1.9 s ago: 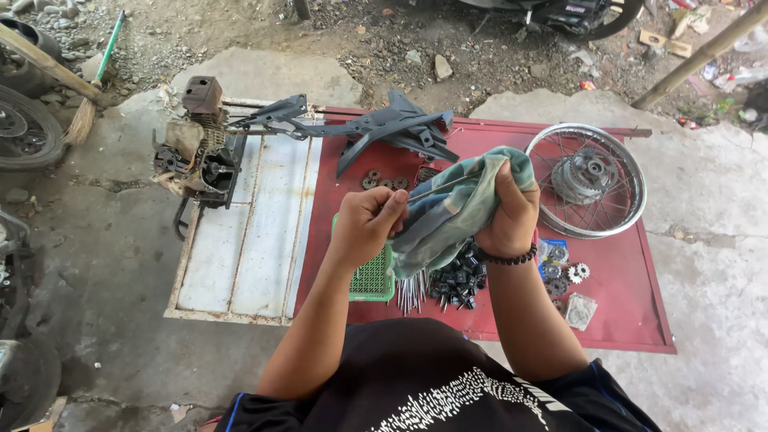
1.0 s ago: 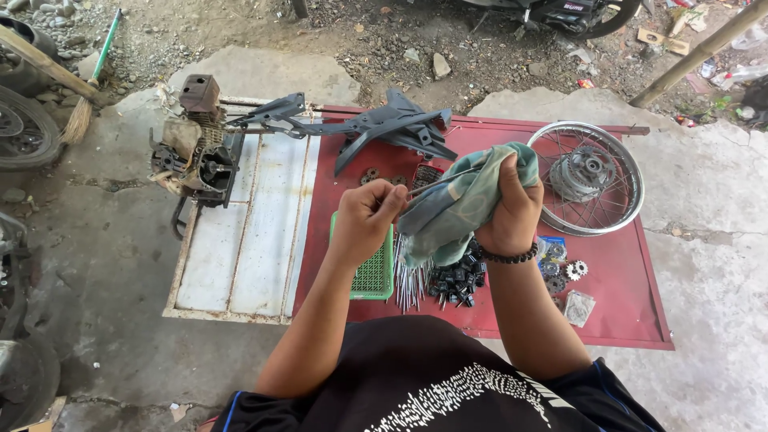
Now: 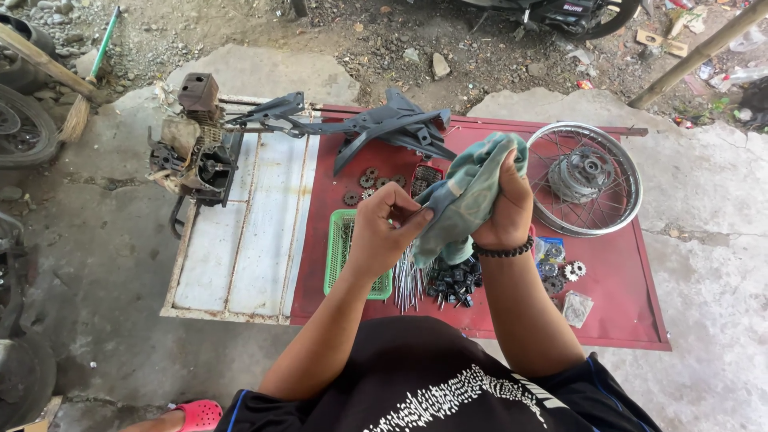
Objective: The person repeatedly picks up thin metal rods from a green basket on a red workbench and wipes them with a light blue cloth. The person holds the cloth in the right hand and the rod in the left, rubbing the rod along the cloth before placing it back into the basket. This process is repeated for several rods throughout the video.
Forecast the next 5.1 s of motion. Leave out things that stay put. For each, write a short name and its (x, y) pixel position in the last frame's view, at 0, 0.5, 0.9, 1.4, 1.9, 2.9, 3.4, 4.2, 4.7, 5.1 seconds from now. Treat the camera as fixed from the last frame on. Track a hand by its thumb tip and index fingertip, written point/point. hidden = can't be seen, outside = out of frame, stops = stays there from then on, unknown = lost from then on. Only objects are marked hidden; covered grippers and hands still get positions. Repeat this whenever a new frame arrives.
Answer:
light blue cloth: (464, 196) (472, 191) (471, 199) (450, 206) (446, 221) (449, 185) (446, 204) (429, 242) (417, 244) (413, 238)
thin metal spoke rod: (437, 202) (434, 196) (428, 191) (394, 172) (388, 168) (420, 176) (419, 180) (357, 210) (349, 228) (346, 207)
left hand: (429, 209)/(418, 208) (420, 206)/(421, 240) (417, 197)/(407, 200) (368, 167)/(375, 169) (370, 165)/(377, 164) (423, 179)/(425, 179) (417, 199)/(426, 194) (363, 249)/(363, 246) (354, 270)/(352, 267) (380, 235)/(380, 235)
right hand: (515, 149)/(496, 156) (525, 153)/(515, 158) (517, 147)/(512, 165) (469, 165)/(467, 182) (456, 175)/(464, 201) (454, 159)/(456, 178) (477, 146)/(460, 169) (439, 211)/(436, 223) (429, 227)/(429, 238) (425, 225)/(424, 236)

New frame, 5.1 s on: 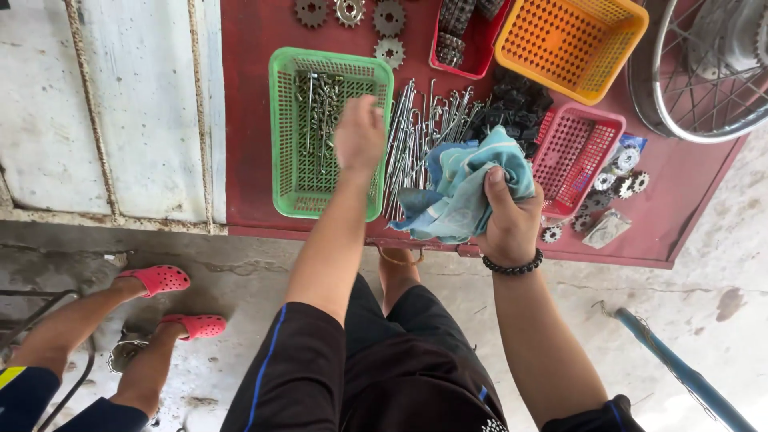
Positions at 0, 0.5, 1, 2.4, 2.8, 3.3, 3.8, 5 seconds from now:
light blue cloth: (462, 186) (469, 164) (466, 159) outside outside outside outside outside
thin metal spoke rod: hidden hidden (419, 96) (700, 414) outside outside outside outside
left hand: (375, 108)/(373, 103) (398, 113)/(393, 113) (420, 109)/(413, 106) (670, 418)/(672, 429) outside outside outside outside
right hand: (495, 163)/(485, 185) (490, 148)/(484, 173) (494, 133)/(488, 164) outside unknown

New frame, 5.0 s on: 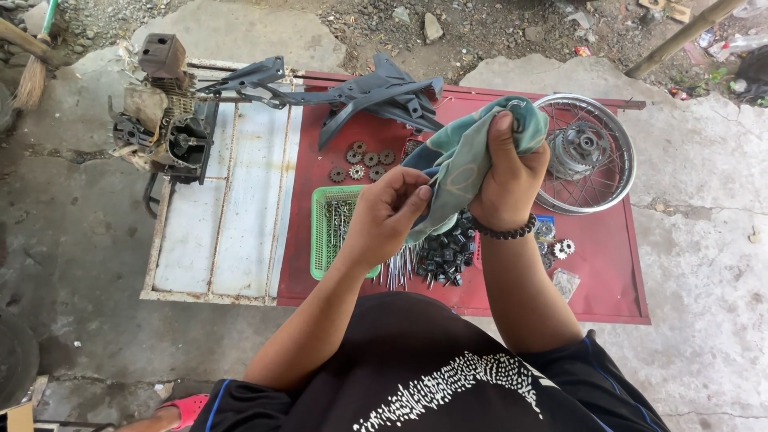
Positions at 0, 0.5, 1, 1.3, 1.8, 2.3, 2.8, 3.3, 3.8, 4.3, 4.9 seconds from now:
light blue cloth: (466, 161) (463, 162) (450, 172) (455, 164) (455, 160) (439, 161) (452, 167) (454, 171) (446, 179) (446, 181) (459, 170)
thin metal spoke rod: (439, 172) (445, 158) (465, 113) (472, 119) (469, 127) (456, 112) (433, 139) (447, 148) (452, 145) (450, 139) (449, 148)
left hand: (427, 190)/(433, 188) (410, 179)/(428, 189) (416, 182)/(431, 180) (419, 186)/(433, 185) (416, 188)/(431, 186) (409, 172)/(419, 170) (382, 161)/(393, 176) (391, 174)/(393, 198) (394, 173)/(398, 183) (396, 167)/(397, 176) (399, 173)/(402, 185)
right hand: (512, 111)/(500, 133) (495, 99)/(491, 124) (454, 110)/(453, 137) (481, 103)/(471, 128) (486, 106)/(477, 126) (447, 107)/(442, 122) (492, 110)/(482, 129) (498, 124)/(488, 135) (457, 134)/(453, 144) (440, 133)/(450, 148) (520, 116)/(508, 129)

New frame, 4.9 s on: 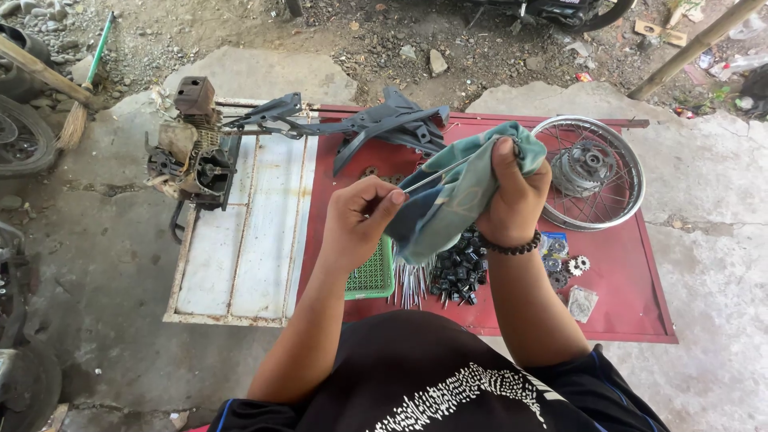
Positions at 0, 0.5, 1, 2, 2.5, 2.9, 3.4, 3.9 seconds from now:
light blue cloth: (456, 190) (452, 192) (441, 205) (454, 190) (446, 193) (439, 196) (444, 194) (455, 188)
thin metal spoke rod: (446, 170) (456, 166) (462, 158) (447, 171) (449, 168) (461, 152) (463, 148) (459, 155)
left hand: (401, 194)/(403, 205) (406, 191)/(409, 209) (416, 197)/(417, 209) (402, 195)/(403, 215) (414, 196)/(404, 201) (403, 184)/(410, 220) (413, 197)/(409, 205) (400, 190)/(409, 199)
right hand: (510, 139)/(499, 152) (492, 141)/(487, 155) (439, 162)/(445, 178) (506, 138)/(497, 153) (474, 151)/(472, 161) (466, 148)/(461, 156) (464, 139)/(459, 152) (495, 136)/(487, 151)

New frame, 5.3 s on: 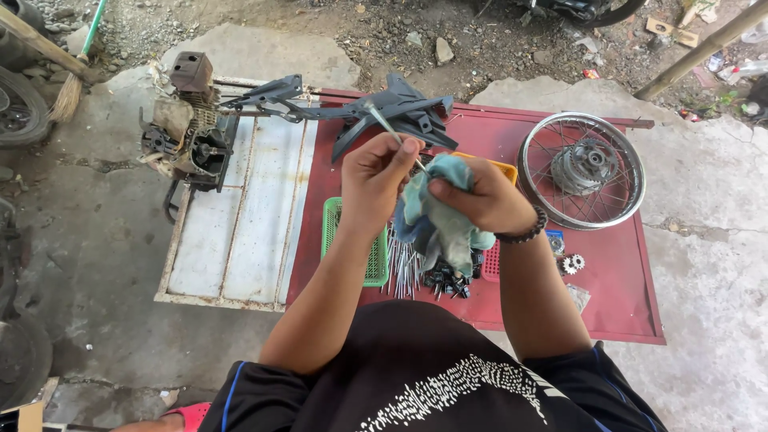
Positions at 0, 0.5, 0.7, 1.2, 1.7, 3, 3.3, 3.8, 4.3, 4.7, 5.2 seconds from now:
light blue cloth: (439, 210) (465, 175) (455, 180) (469, 170) (449, 181) (453, 198) (430, 236) (393, 240) (400, 239) (413, 235) (427, 229)
thin metal spoke rod: (397, 138) (446, 153) (444, 157) (441, 163) (466, 134) (446, 171) (407, 193) (365, 204) (338, 213) (347, 204) (347, 204)
left hand: (410, 142)/(419, 149) (409, 172)/(409, 168) (412, 169)/(418, 172) (412, 172)/(424, 174) (424, 182)/(432, 180) (429, 232)/(443, 214) (415, 248)/(423, 245) (382, 238)/(383, 235) (343, 243)/(341, 242) (401, 218)/(400, 213) (411, 219)/(409, 220)
right hand: (432, 190)/(445, 202) (508, 110)/(507, 135) (511, 117)/(500, 142) (539, 116)/(522, 133) (463, 135)/(468, 144) (477, 156)/(479, 169) (413, 223)/(417, 225) (391, 225)/(394, 230) (412, 220)/(414, 225) (429, 221)/(429, 219) (437, 222)/(437, 218)

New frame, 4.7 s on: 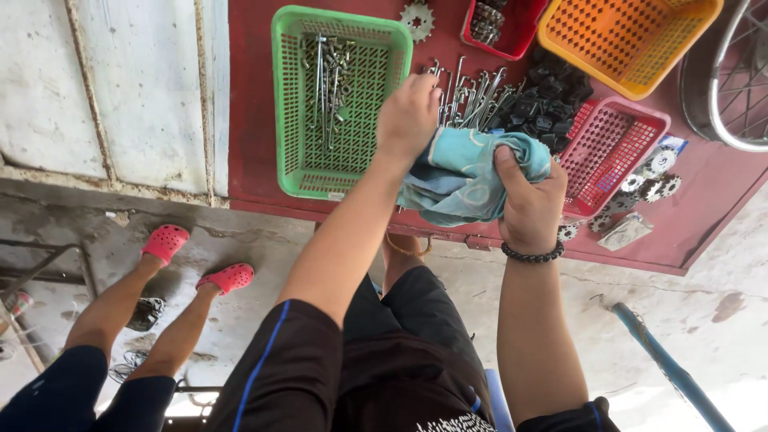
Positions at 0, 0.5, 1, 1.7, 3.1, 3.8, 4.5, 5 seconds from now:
light blue cloth: (463, 174) (493, 167) (506, 178) (629, 295) (735, 395) (636, 415) outside outside
thin metal spoke rod: hidden hidden (476, 105) (679, 326) (688, 373) outside (741, 400) hidden
left hand: (435, 94)/(434, 84) (446, 78)/(443, 79) (487, 99)/(481, 90) (717, 352)/(729, 330) (573, 390)/(582, 382) (568, 371)/(551, 391) (580, 415)/(588, 408) (566, 404)/(608, 393)
right hand: (503, 154)/(503, 148) (518, 157)/(518, 147) (539, 152)/(539, 168) (626, 264)/(640, 256) outside (603, 384)/(641, 398) unknown

